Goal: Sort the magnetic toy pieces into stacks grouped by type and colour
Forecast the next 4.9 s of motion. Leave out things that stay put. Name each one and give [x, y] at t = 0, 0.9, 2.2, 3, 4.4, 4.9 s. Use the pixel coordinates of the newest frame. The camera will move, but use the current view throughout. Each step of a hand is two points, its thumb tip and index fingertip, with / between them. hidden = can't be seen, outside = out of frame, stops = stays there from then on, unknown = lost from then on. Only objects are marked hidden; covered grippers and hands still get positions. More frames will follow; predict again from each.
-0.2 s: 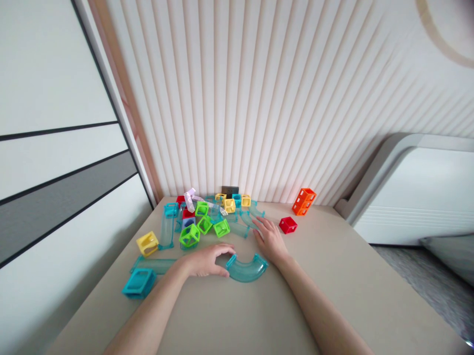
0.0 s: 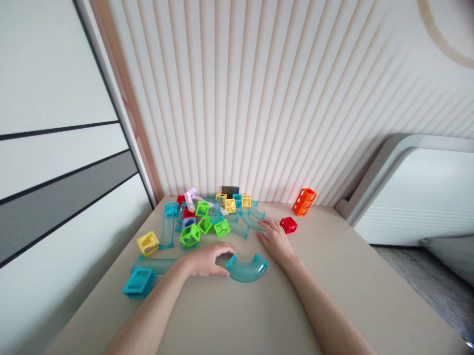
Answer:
translucent teal curved track piece: [252, 223] [253, 221] [247, 264] [248, 266] [249, 269] [248, 272]
right hand: [259, 232]/[256, 222] [264, 226]/[259, 220] [265, 260]/[256, 250] [266, 271]/[253, 245] [268, 273]/[253, 256] [264, 280]/[254, 259]

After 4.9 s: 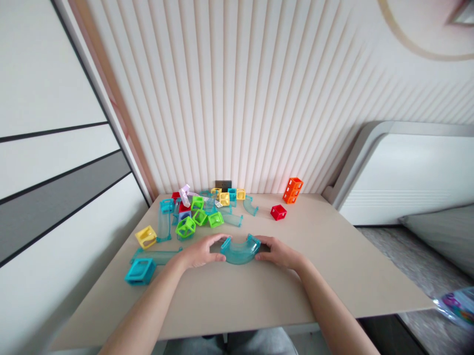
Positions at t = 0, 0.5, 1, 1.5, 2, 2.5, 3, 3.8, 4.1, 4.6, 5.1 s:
right hand: [255, 259]/[247, 243] [257, 254]/[246, 243] [261, 246]/[249, 236] [260, 246]/[249, 243] [260, 248]/[249, 236] [259, 254]/[248, 235] [257, 250]/[247, 244] [258, 249]/[247, 239] [257, 252]/[249, 241] [255, 249]/[253, 246] [256, 248]/[257, 253]

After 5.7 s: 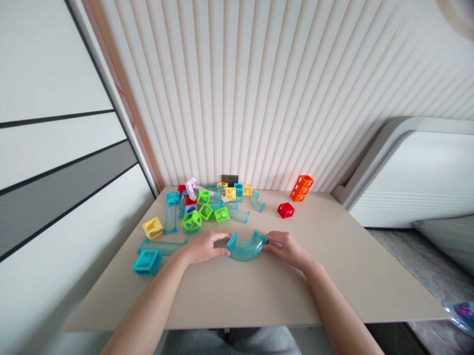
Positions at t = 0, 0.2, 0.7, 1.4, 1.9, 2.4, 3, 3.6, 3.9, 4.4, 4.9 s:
translucent teal curved track piece: [256, 203] [256, 203] [256, 203] [256, 203] [256, 203] [256, 203] [256, 203] [257, 203] [254, 207] [248, 229] [248, 238]
right hand: [263, 246]/[262, 248] [265, 245]/[260, 242] [266, 242]/[263, 246] [261, 252]/[257, 246] [262, 251]/[260, 252] [262, 254]/[259, 249] [258, 214]/[256, 203] [261, 208]/[260, 200] [263, 214]/[260, 201] [266, 232]/[257, 212] [266, 237]/[255, 217]

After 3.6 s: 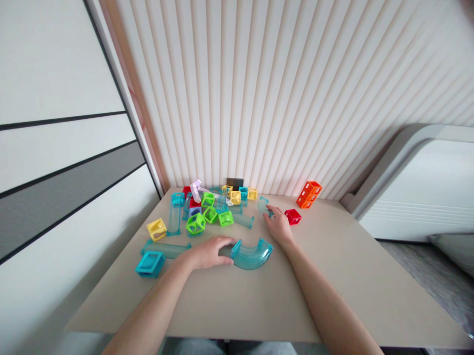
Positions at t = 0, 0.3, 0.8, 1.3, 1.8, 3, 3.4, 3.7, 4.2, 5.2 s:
translucent teal curved track piece: [263, 208] [260, 213] [254, 237] [254, 246] [253, 248] [253, 251] stops
right hand: [266, 213]/[265, 205] [268, 220]/[266, 206] [272, 240]/[263, 218] [271, 244]/[260, 223] [271, 245]/[260, 223] [275, 251]/[261, 220] [274, 251]/[261, 221] [274, 252]/[260, 222] [273, 253]/[258, 224] [278, 249]/[262, 222]

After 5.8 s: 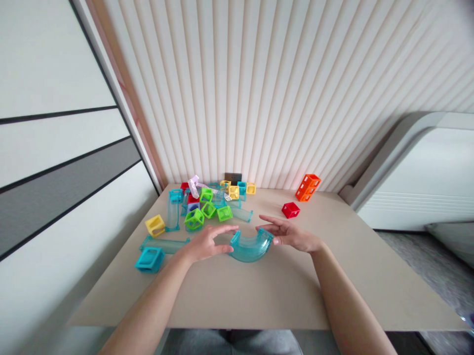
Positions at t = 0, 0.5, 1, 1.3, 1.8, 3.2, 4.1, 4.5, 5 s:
right hand: [275, 242]/[260, 217] [274, 244]/[259, 217] [272, 254]/[256, 221] [271, 252]/[256, 222] [272, 229]/[263, 214] [268, 221]/[261, 221] stops

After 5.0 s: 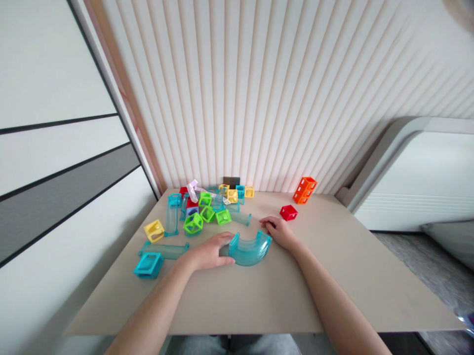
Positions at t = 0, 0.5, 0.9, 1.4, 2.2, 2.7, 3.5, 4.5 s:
translucent teal straight track piece: [218, 204] [218, 204] [218, 204] [218, 204] [218, 204] [218, 204] [219, 203] [276, 202]
right hand: [267, 225]/[260, 224] [267, 224]/[259, 224] [267, 224]/[259, 224] [266, 224]/[259, 224] [267, 223]/[260, 222] [227, 205]/[217, 200] [225, 201]/[220, 199] [284, 217]/[285, 214]

